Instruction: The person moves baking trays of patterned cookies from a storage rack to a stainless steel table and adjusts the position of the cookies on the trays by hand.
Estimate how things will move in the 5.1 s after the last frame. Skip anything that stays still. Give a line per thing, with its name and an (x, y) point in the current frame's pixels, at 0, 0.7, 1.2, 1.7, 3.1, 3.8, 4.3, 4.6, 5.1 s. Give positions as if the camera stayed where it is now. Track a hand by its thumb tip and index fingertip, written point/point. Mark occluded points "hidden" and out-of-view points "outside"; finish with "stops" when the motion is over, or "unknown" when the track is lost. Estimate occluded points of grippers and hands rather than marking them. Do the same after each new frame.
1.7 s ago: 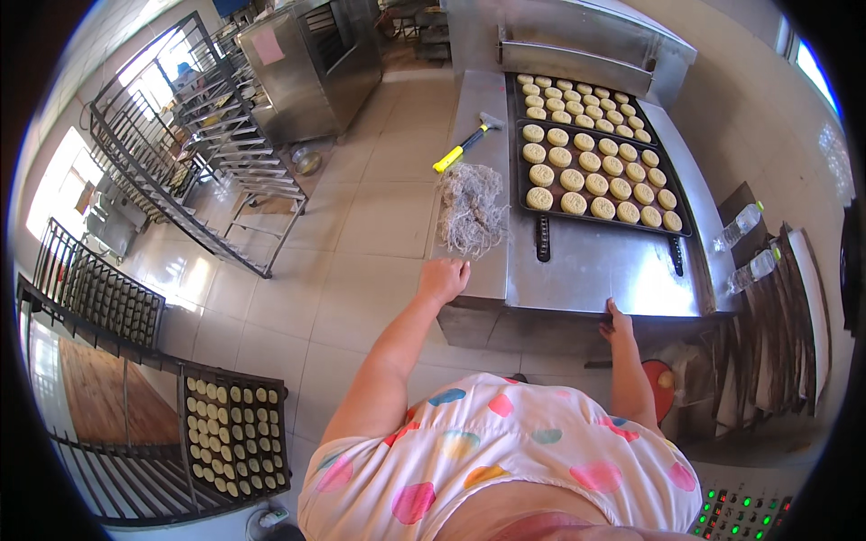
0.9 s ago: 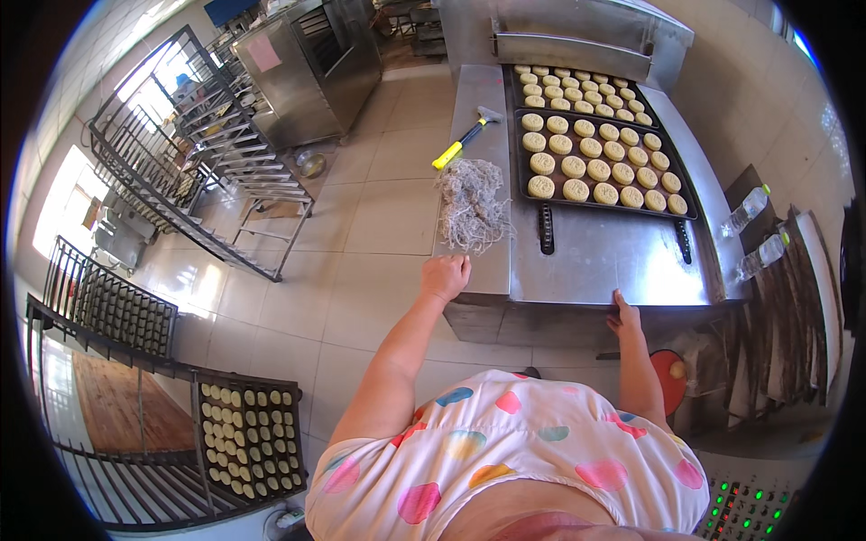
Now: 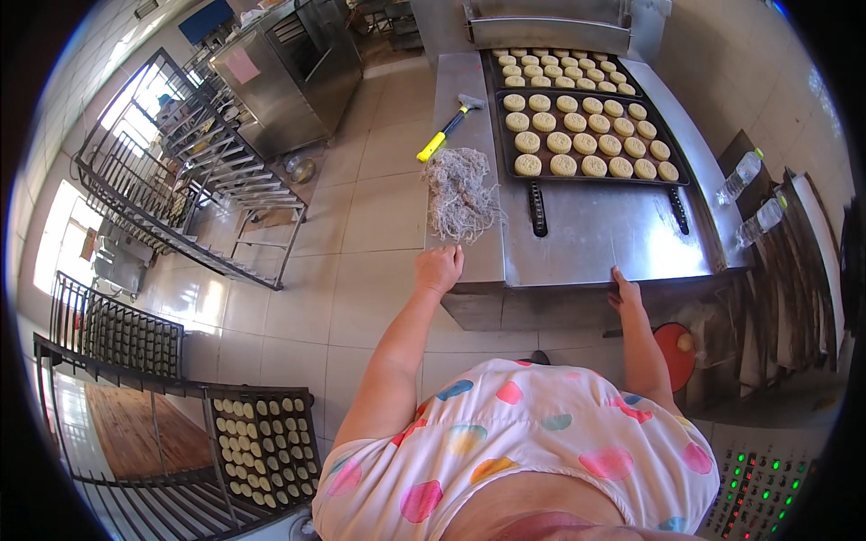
black baking tray of patterned cookies: (244, 450) (244, 450) (244, 450) (244, 450) (244, 450) (244, 450) (244, 450) (244, 453) (263, 459)
round patterned cookie: hidden hidden hidden hidden hidden hidden (240, 425) (242, 424) (259, 430)
left hand: (459, 248)/(451, 259) (457, 248)/(450, 259) (457, 248)/(449, 259) (453, 252)/(446, 263) (451, 498)/(447, 500) (360, 521)/(367, 519) (285, 505)/(290, 505) (277, 500)/(280, 499) (304, 521)/(309, 517)
right hand: (614, 265)/(614, 279) (612, 266)/(613, 279) (614, 269)/(611, 289) (600, 278)/(595, 292) (471, 393)/(470, 394) (322, 424)/(325, 424) (269, 417)/(269, 415) (264, 414)/(265, 413) (276, 402)/(278, 405)

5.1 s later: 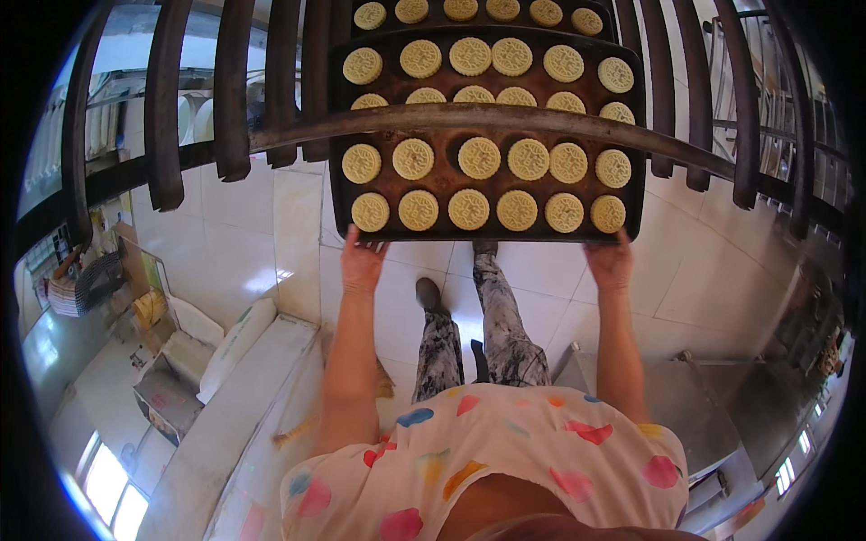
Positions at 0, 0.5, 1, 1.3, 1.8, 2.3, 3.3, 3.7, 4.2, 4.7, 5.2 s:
black baking tray of patterned cookies: (487, 133) (496, 155) (517, 277) (535, 341) (541, 393) (549, 347) (560, 335) (557, 337) (562, 343) (562, 346) (567, 340)
round patterned cookie: (567, 162) (568, 181) (557, 295) (544, 363) (511, 421) (503, 391) (506, 386) (506, 389) (510, 390) (517, 383) (516, 386)
round patterned cookie: (566, 104) (569, 134) (579, 276) (578, 363) (547, 443) (534, 414) stops
round patterned cookie: (516, 99) (518, 129) (538, 258) (557, 335) (556, 412) (554, 385) (557, 378) stops
round patterned cookie: (563, 64) (569, 89) (600, 253) (612, 357) (581, 453) (564, 427) (567, 421) stops
round patterned cookie: (511, 55) (514, 82) (559, 228) (594, 321) (599, 417) (591, 395) (598, 388) stops
round patterned cookie: (474, 96) (476, 131) (507, 257) (537, 325) (562, 389) (572, 356) (581, 346) (583, 346) stops
left hand: (355, 225)/(364, 217) (337, 186)/(346, 191) (357, 258)/(368, 258) (398, 266)/(406, 257) (525, 271)/(529, 249) (599, 213)/(591, 210) (594, 228)/(596, 207) (594, 237)/(596, 216) (575, 210)/(579, 194) (545, 190)/(537, 198) (533, 179)/(528, 175)
right hand: (616, 229)/(606, 216) (642, 190)/(630, 200) (606, 324)/(596, 328) (572, 397)/(561, 390) (502, 454)/(500, 440) (478, 438)/(472, 421) (475, 432)/(471, 417) (471, 433)/(476, 431) (490, 392)/(507, 414) (497, 381)/(523, 395) (504, 389)/(522, 406)

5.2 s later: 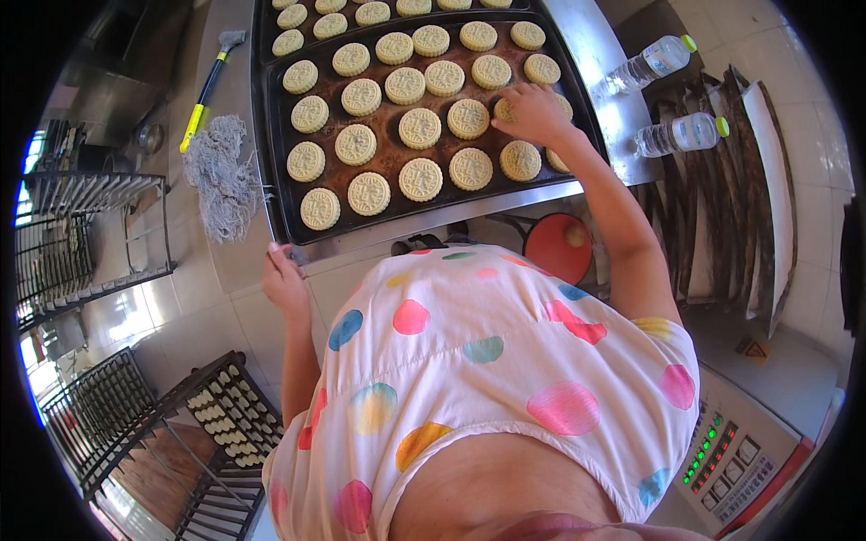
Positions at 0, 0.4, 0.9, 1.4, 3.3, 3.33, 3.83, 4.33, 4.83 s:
round patterned cookie: (510, 112) (500, 93) stops
round patterned cookie: (491, 72) (486, 67) (493, 69) (486, 54) stops
round patterned cookie: (444, 77) (444, 77) (444, 77) (443, 75) (443, 56) stops
round patterned cookie: (478, 37) (478, 37) (478, 37) (478, 37) (470, 26) (470, 25) (482, 17) stops
left hand: (273, 246)/(286, 250) (247, 220)/(248, 232) (252, 220)/(251, 233) (252, 220)/(252, 234) (253, 233)/(254, 248) stops
right hand: (503, 119)/(504, 87) (480, 82)/(484, 46) (484, 80)/(488, 54) (439, 95)/(429, 61) (468, 43)/(465, 18) (468, 43)/(465, 18) (429, 43)/(431, 11) (422, 42)/(419, 18) (429, 44)/(430, 16)

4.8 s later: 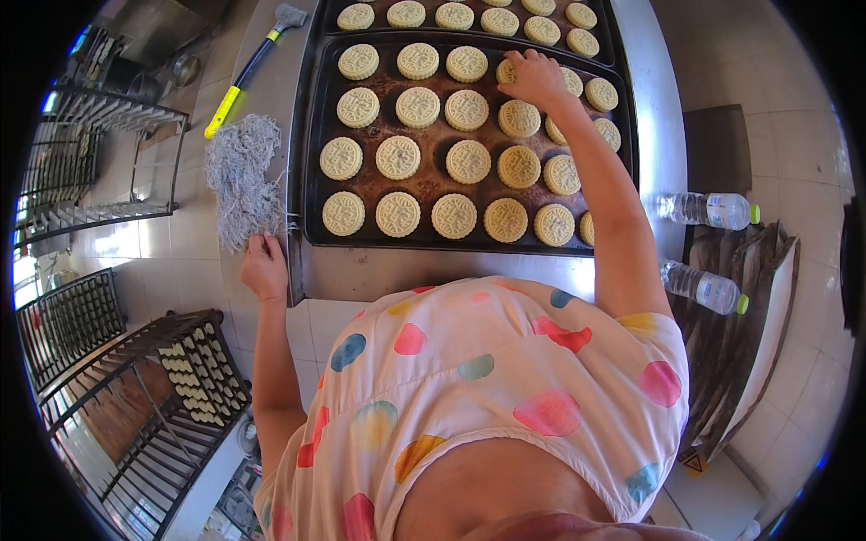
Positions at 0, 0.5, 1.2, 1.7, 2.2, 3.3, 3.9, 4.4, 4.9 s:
black baking tray of patterned cookies: (470, 138) (470, 138) (470, 138) (470, 138) (470, 138) (470, 138) (470, 138) (470, 138) (477, 120)
round patterned cookie: (465, 110) (465, 110) (465, 110) (465, 110) (456, 106) (458, 96) (466, 83) stops
left hand: (269, 234)/(267, 248) (269, 233)/(268, 247) (270, 230)/(267, 242) (271, 232)/(268, 244) (275, 232)/(271, 242) (281, 230)/(277, 239) (293, 230)/(282, 241) (332, 213)/(308, 220) (325, 207)/(306, 215)
right hand: (501, 85)/(511, 53) (506, 66)/(520, 42) (567, 84)/(574, 71) (578, 123)/(583, 112) (444, 107)/(453, 82) (435, 96)/(444, 75) (547, 250)/(542, 252) (553, 228)/(545, 230) (567, 212)/(556, 225)

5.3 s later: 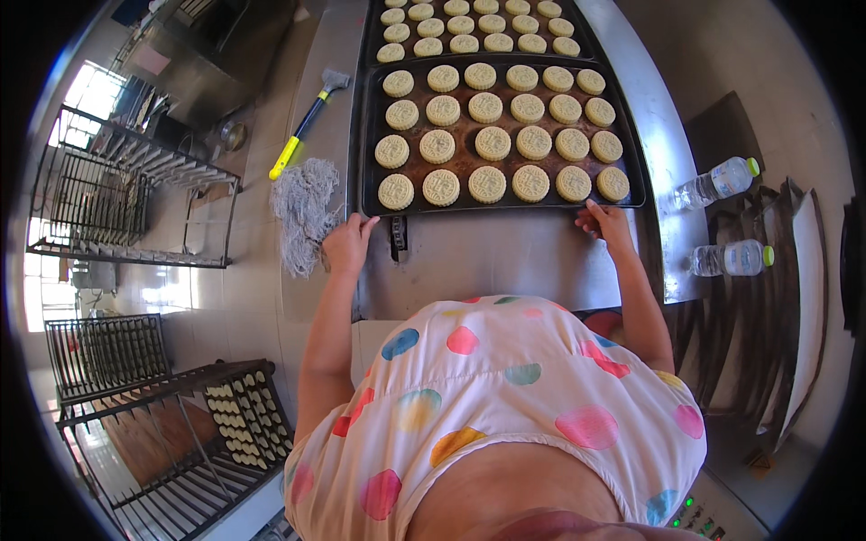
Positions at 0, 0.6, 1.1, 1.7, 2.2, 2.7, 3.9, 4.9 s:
black baking tray of patterned cookies: (497, 127) (499, 123) (499, 121) (494, 116) (475, 105) stops
left hand: (374, 221)/(359, 225) (373, 217)/(369, 212) (369, 215)/(367, 208) (372, 199)/(367, 194) (398, 240)/(395, 232) (421, 295)/(411, 280) (298, 463)/(297, 460) (264, 478)/(269, 477)
right hand: (589, 201)/(583, 215) (610, 193)/(605, 200) (608, 192)/(602, 198) (605, 183)/(602, 187) (583, 192)/(578, 198) (527, 226)/(526, 219) (246, 410)/(246, 407) (237, 400)/(241, 399)

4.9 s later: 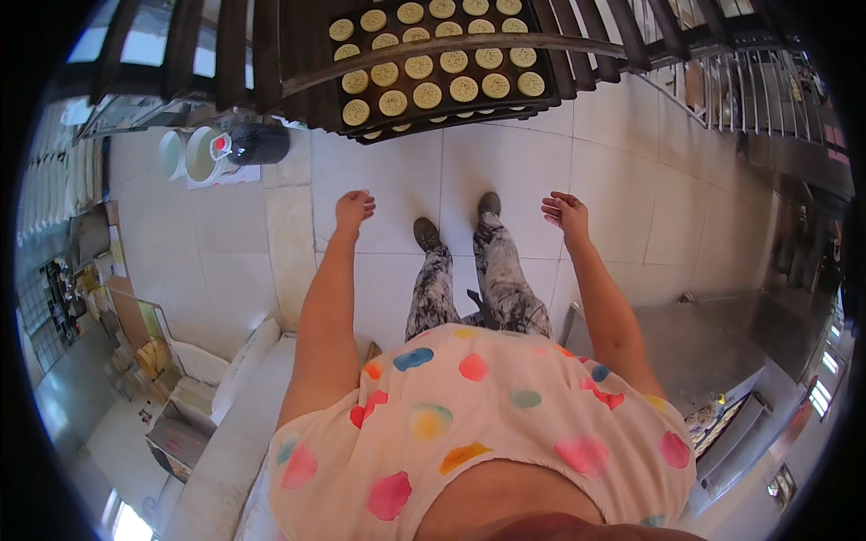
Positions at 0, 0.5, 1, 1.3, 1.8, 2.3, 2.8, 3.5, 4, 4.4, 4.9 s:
black baking tray of patterned cookies: (433, 51) (433, 51) (435, 74) (446, 115) (452, 141) (471, 210) (501, 207) (496, 189) (501, 197) (494, 193) (500, 187)
left hand: (366, 191)/(368, 192) (366, 135)/(369, 136) (358, 151)/(357, 148) (328, 186)/(344, 184) (341, 165)/(347, 183) (342, 244)/(359, 247) (340, 194)/(364, 189) (358, 126)/(379, 122) (398, 111)/(414, 116) (392, 116)/(403, 124) (372, 112)/(387, 115)
right hand: (557, 199)/(551, 194) (528, 116)/(526, 114) (532, 127)/(532, 122) (576, 151)/(563, 150) (572, 134)/(569, 150) (596, 205)/(585, 222) (612, 301)/(592, 299) (569, 312)/(559, 298) (560, 321)/(551, 319) (560, 309)/(553, 309) (549, 315)/(545, 313)

